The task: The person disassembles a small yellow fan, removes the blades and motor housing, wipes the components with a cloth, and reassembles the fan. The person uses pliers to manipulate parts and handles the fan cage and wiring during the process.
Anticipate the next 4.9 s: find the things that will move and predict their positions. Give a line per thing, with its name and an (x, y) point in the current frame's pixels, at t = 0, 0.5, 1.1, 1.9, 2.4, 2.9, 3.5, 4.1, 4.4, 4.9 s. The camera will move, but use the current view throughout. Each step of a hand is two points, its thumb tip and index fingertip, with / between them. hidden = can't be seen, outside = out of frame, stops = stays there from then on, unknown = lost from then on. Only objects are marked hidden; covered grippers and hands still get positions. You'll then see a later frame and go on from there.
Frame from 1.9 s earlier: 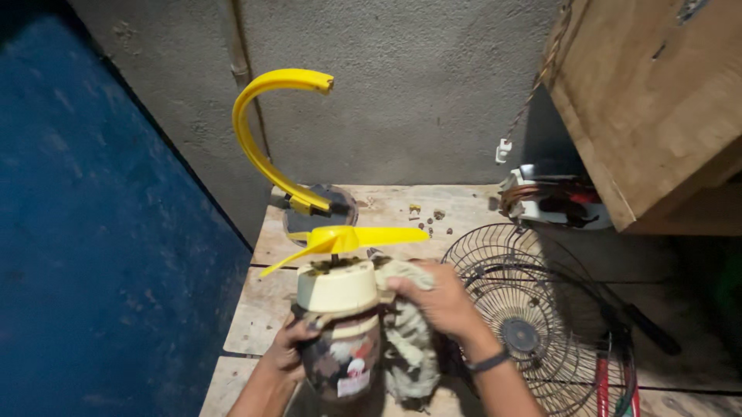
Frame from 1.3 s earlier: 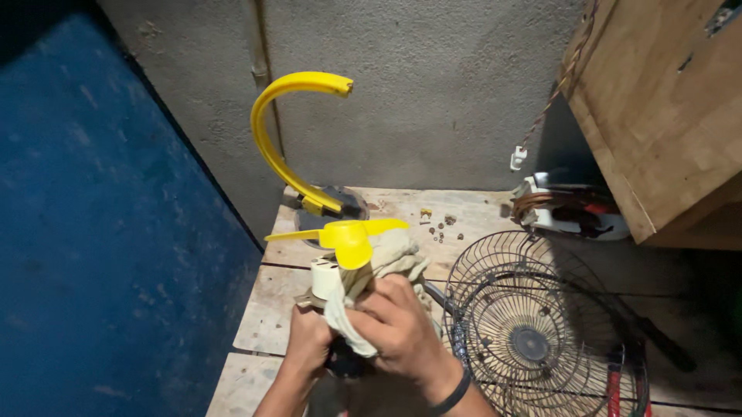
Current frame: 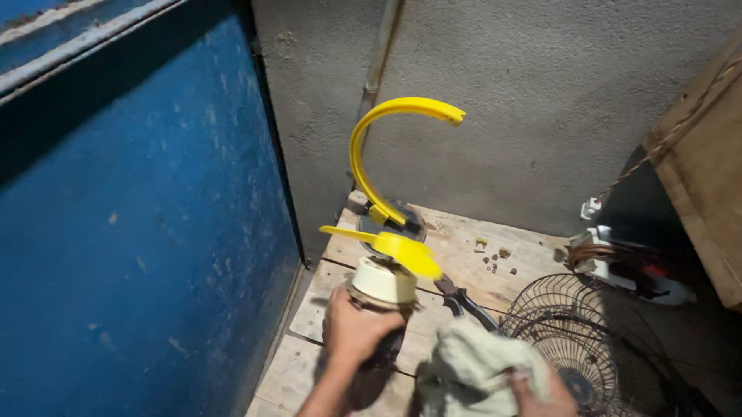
fan motor with yellow blades: (383, 290) (387, 292) (382, 308) (381, 309) (388, 301) (364, 266) (389, 274) (398, 287) (395, 300) (419, 313)
pale green cloth: (478, 368) (440, 333) (446, 330) (424, 359) (418, 397) (405, 371) (405, 371) (417, 376) (491, 409) outside
left hand: (401, 316)/(369, 287) (358, 284)/(400, 278) (345, 295)/(395, 291) (375, 341)/(385, 318) (389, 335)/(372, 284) (392, 292)/(357, 261) (412, 305)/(367, 279) (398, 311)/(382, 297) (387, 327)/(365, 304) (476, 373)/(462, 356)
right hand: (505, 361)/(502, 335) (423, 363)/(440, 311) (473, 287)/(461, 287) (429, 325)/(404, 326) (460, 371)/(454, 379) (415, 303)/(411, 295) (418, 297)/(409, 285) (435, 338)/(431, 336) (503, 381)/(516, 375) (536, 373)/(541, 376)

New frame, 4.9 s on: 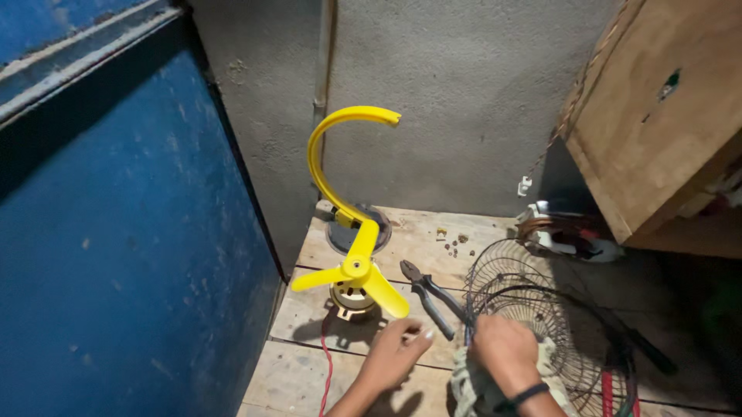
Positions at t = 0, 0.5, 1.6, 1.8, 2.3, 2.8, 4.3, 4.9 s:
pale green cloth: (493, 382) (416, 371) (399, 319) (417, 328) (394, 316) (437, 354) (486, 305) (492, 282)
wire fan grille with open center: (522, 290) (427, 253) (380, 349) (389, 352) (390, 345) (396, 344) (421, 284) (437, 251)
left hand: (426, 340)/(416, 329) (393, 264)/(376, 230) (360, 317)/(362, 294) (371, 322)/(369, 294) (387, 315)/(369, 277) (368, 320)/(364, 287) (366, 242)/(367, 218) (385, 191)/(368, 180)
right hand: (477, 331)/(483, 333) (421, 377)/(435, 336) (388, 326)/(386, 313) (412, 331)/(419, 324) (379, 313)/(376, 311) (482, 320)/(467, 318) (512, 324)/(497, 276) (457, 310)/(453, 297)

